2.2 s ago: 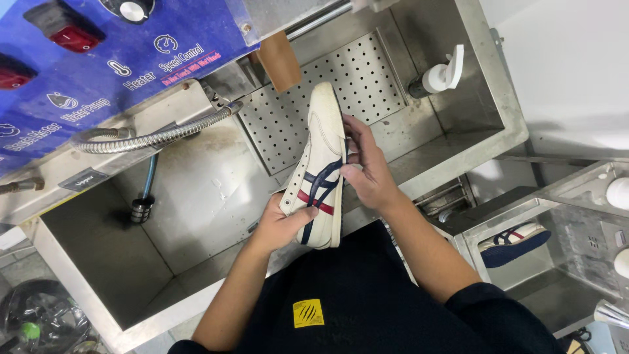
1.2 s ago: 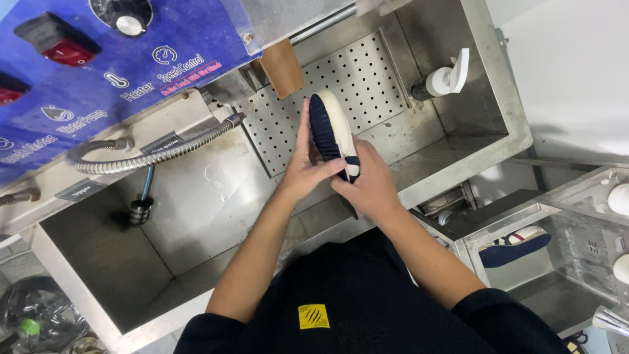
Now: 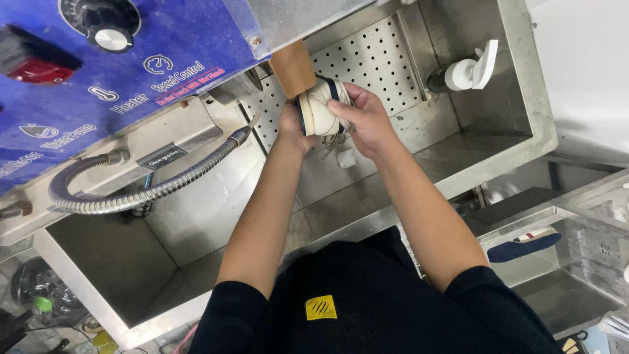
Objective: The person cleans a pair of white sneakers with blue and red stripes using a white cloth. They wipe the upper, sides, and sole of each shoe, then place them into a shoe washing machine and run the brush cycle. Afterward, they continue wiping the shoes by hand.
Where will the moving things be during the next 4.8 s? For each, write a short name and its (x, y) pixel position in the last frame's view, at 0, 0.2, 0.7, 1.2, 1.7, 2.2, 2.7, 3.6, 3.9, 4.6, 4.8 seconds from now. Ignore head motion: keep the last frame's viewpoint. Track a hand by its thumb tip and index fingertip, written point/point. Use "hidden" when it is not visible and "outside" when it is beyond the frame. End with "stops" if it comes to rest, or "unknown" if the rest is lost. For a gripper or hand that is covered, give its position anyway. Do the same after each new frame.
white sneaker with blue and red stripes: (323, 106) (323, 104) (325, 98) (326, 102) (330, 104) (384, 141) (431, 190) (172, 183) (172, 180) (155, 202) (154, 210)
left hand: (297, 92)/(318, 86) (298, 92)/(316, 85) (300, 89)/(315, 84) (295, 84)/(315, 84) (299, 91)/(310, 78) (369, 137)/(363, 108) (411, 204)/(396, 156) (144, 184)/(154, 165) (137, 167)/(146, 157) (125, 207)/(138, 181) (120, 228)/(128, 193)
right hand: (331, 105)/(327, 90) (329, 96)/(325, 84) (333, 105)/(331, 89) (341, 122)/(339, 106) (351, 139)/(346, 124) (403, 203)/(403, 186) (445, 273)/(441, 253) (190, 207)/(169, 179) (181, 178)/(175, 162) (168, 220)/(154, 210) (184, 236)/(170, 230)

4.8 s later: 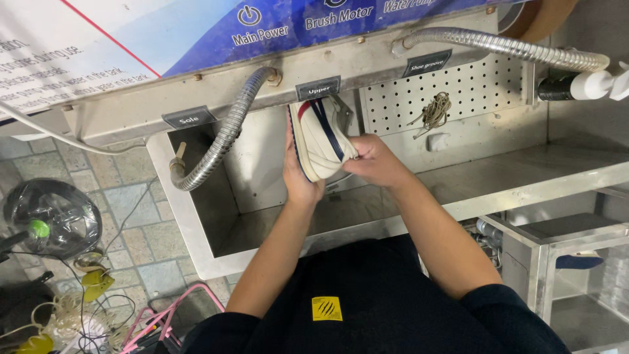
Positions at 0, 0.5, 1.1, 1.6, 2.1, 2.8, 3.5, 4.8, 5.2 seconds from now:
white sneaker with blue and red stripes: (320, 133) (317, 127) (326, 148) (332, 143) (354, 158) outside (586, 309) (592, 318) outside
left hand: (292, 140)/(293, 112) (300, 153)/(294, 103) (306, 102)/(301, 91) (302, 107)/(305, 100) (337, 144)/(342, 110) (598, 303)/(580, 309) (595, 320)/(574, 314) (580, 321)/(565, 315) outside
right hand: (340, 166)/(330, 157) (329, 134)/(322, 118) (334, 95)/(334, 75) (349, 78)/(339, 70) (387, 139)/(383, 110) outside (581, 324)/(574, 315) (593, 321)/(606, 321) outside

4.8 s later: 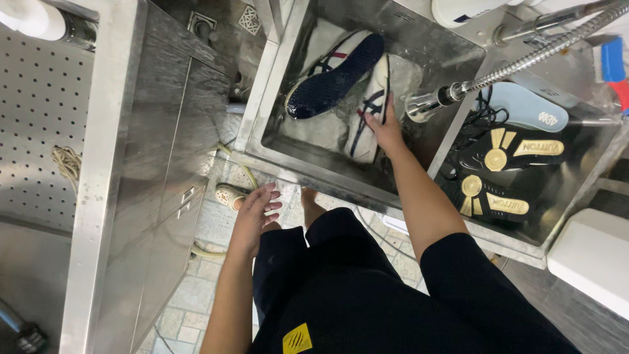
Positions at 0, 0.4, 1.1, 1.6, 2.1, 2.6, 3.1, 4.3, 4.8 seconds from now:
white sneaker with blue and red stripes: (371, 110) (364, 123) (251, 163) (237, 180) (258, 197) (320, 216) (388, 179) outside outside
small white cleaning cloth: (56, 154) (56, 154) (56, 154) (56, 154) (56, 154) (56, 154) (56, 154) (56, 154) (58, 170)
left hand: (267, 194)/(275, 187) (316, 199)/(302, 168) (220, 228)/(150, 178) (194, 266)/(94, 201) (214, 240)/(140, 198) (236, 244)/(207, 234) (339, 175)/(350, 159) outside outside
right hand: (369, 115)/(388, 94) (377, 124)/(386, 106) (303, 146)/(279, 133) (321, 157)/(279, 125) (395, 191)/(313, 117) (433, 257)/(368, 155) (425, 270)/(447, 169) outside outside

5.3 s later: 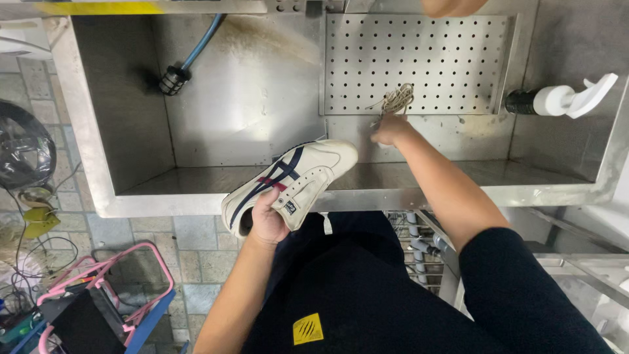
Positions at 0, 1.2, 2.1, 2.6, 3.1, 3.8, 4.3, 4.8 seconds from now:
white sneaker with blue and red stripes: (288, 184) (284, 180) (293, 162) (285, 165) (270, 168) (279, 158) (281, 161) (285, 153)
small white cleaning cloth: (381, 141) (344, 129) (305, 156) (358, 127) (307, 134) (350, 114) (333, 140) (360, 125)
left hand: (273, 186)/(296, 173) (253, 175)/(297, 158) (230, 155)/(293, 140) (243, 175)/(285, 148) (296, 193)/(298, 166) (321, 200)/(320, 153) (335, 206)/(335, 153) (323, 216)/(326, 153)
right hand: (371, 139)/(385, 119) (324, 145)/(329, 135) (296, 172)/(302, 158) (347, 121)/(357, 112) (303, 145)/(312, 130) (343, 125)/(353, 113) (329, 155)/(337, 141) (348, 136)/(359, 122)

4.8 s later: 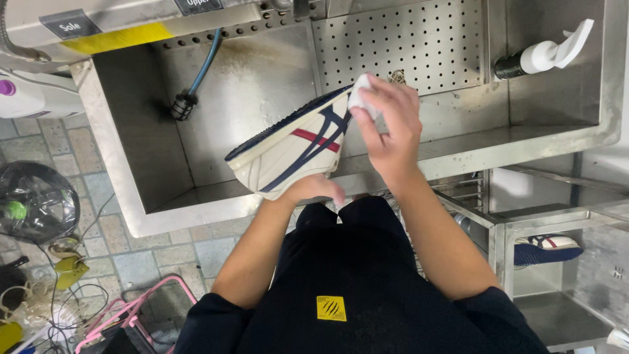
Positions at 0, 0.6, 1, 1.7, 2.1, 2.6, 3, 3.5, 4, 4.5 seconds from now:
white sneaker with blue and red stripes: (293, 143) (318, 131) (331, 126) (334, 139) (346, 144) (366, 120) (375, 123) (455, 167) (554, 327) outside
white sneaker with blue and red stripes: (547, 250) (547, 250) (547, 250) (547, 250) (547, 250) (547, 250) (547, 250) (547, 250) (547, 250) (477, 252)
small white cleaning cloth: (362, 96) (391, 88) (391, 93) (378, 110) (396, 110) (368, 204) (423, 151) (450, 226) hidden hidden
left hand: (339, 197)/(332, 137) (242, 137)/(322, 108) (239, 124)/(325, 105) (321, 170)/(335, 132) (324, 170)/(350, 120) (350, 138)/(367, 91) (355, 113)/(369, 94) (455, 164)/(467, 146) (583, 320)/(577, 320) (466, 277)/(458, 251)
right hand: (353, 108)/(362, 92) (374, 103)/(381, 91) (385, 108)/(391, 97) (362, 121)/(376, 114) (382, 123)/(395, 115) (364, 212)/(373, 204) (411, 154)/(426, 145) (478, 204)/(451, 214) (525, 352)/(515, 342) outside

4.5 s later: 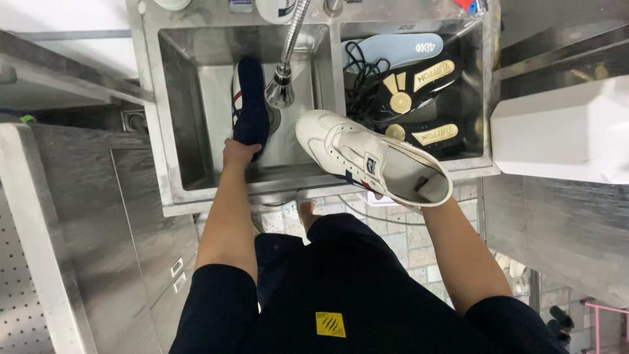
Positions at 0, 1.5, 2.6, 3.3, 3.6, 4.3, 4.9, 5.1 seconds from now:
white sneaker with blue and red stripes: (371, 159) (295, 36) (277, 18) outside stops
white sneaker with blue and red stripes: (250, 106) (121, 69) (104, 86) (18, 160) outside outside outside outside
small white cleaning cloth: hidden hidden hidden (151, 90) outside outside outside outside
left hand: (258, 147)/(231, 142) (114, 130)/(113, 106) (116, 151)/(100, 130) (50, 251)/(1, 257) outside outside outside outside
right hand: (396, 149)/(376, 151) (290, 50)/(310, 58) (280, 48)/(298, 43) (80, 44)/(79, 47) outside outside outside outside

